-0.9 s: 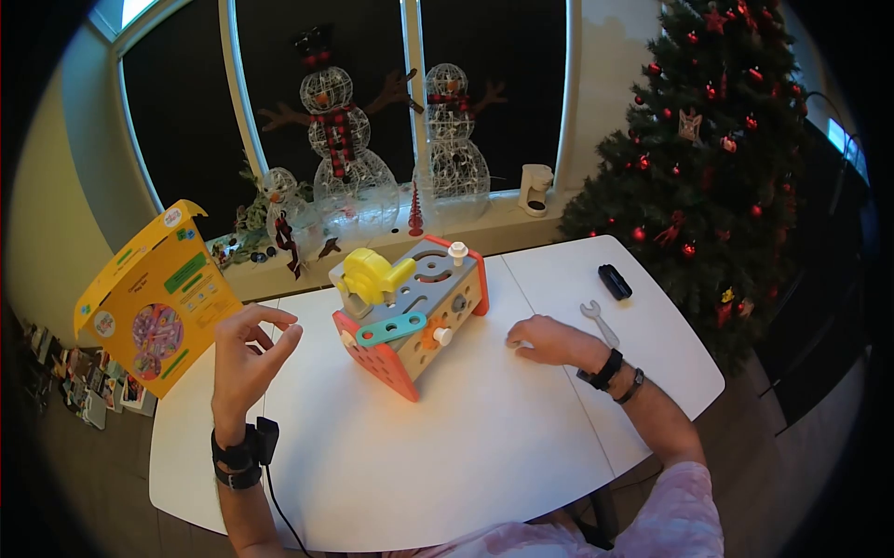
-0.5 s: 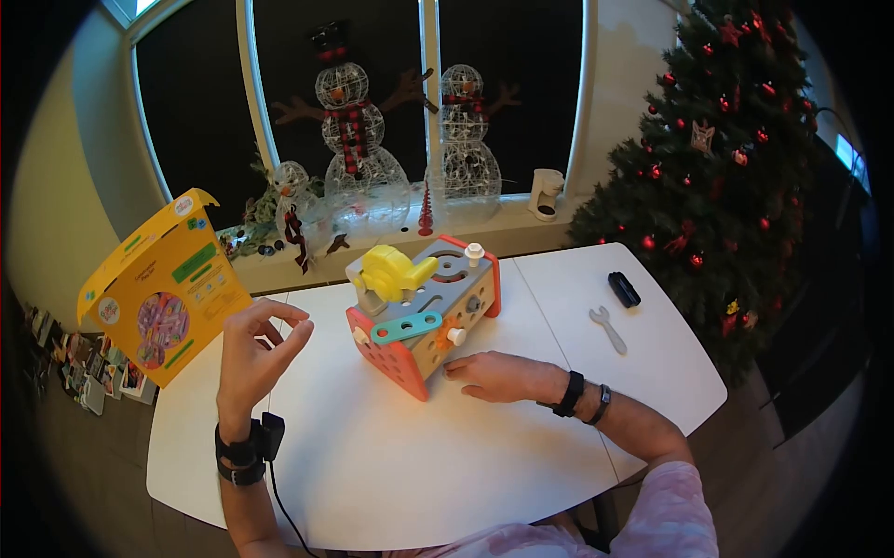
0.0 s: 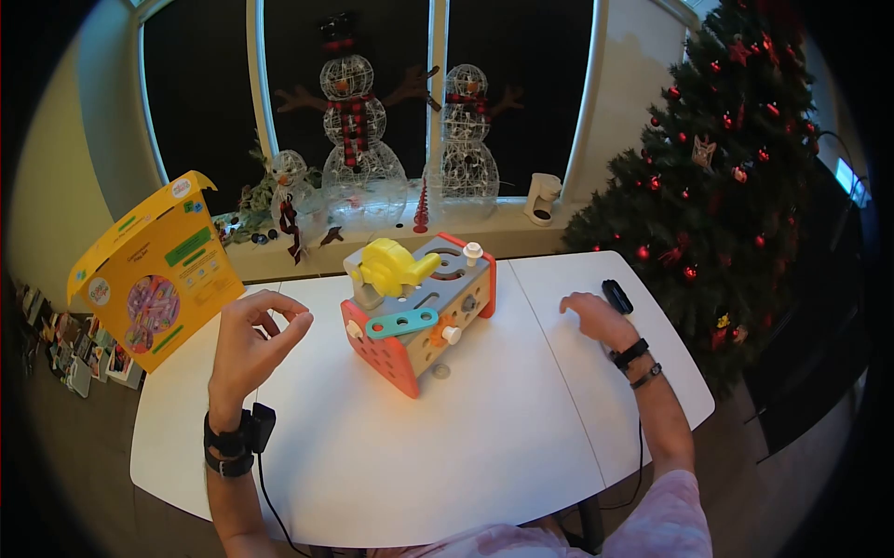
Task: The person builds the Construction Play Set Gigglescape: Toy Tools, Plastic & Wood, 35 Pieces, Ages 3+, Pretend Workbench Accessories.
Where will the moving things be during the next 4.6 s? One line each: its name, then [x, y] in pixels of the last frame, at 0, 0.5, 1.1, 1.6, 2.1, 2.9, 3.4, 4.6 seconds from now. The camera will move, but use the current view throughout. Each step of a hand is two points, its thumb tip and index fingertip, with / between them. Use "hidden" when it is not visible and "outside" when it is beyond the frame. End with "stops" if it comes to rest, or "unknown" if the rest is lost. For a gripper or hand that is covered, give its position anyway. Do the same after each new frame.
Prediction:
gray toy wrench: [572, 337] [542, 339] [472, 331] stops
left hand: [304, 315]/[301, 312] [317, 318]/[313, 315] [312, 321]/[308, 318] [315, 322]/[312, 320] [315, 322]/[312, 320] [325, 329]/[320, 329] [365, 365]/[358, 360] [402, 382]/[403, 375]
right hand: [581, 312]/[564, 310] [563, 341]/[564, 330] [484, 345]/[486, 343] [485, 345]/[488, 345] [485, 346]/[483, 342] [473, 360]/[457, 361] [495, 344]/[485, 343] [500, 331]/[497, 328]

